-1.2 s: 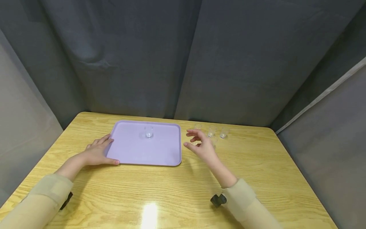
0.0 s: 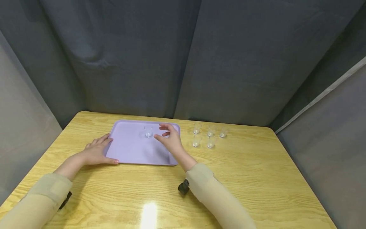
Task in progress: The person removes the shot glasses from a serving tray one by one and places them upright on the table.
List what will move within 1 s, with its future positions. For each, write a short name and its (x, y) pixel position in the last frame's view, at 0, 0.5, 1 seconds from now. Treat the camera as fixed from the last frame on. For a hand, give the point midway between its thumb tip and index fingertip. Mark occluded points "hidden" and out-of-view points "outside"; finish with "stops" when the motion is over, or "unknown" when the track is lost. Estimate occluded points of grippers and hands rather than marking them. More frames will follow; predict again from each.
right hand: (163, 130) (158, 131) (155, 130)

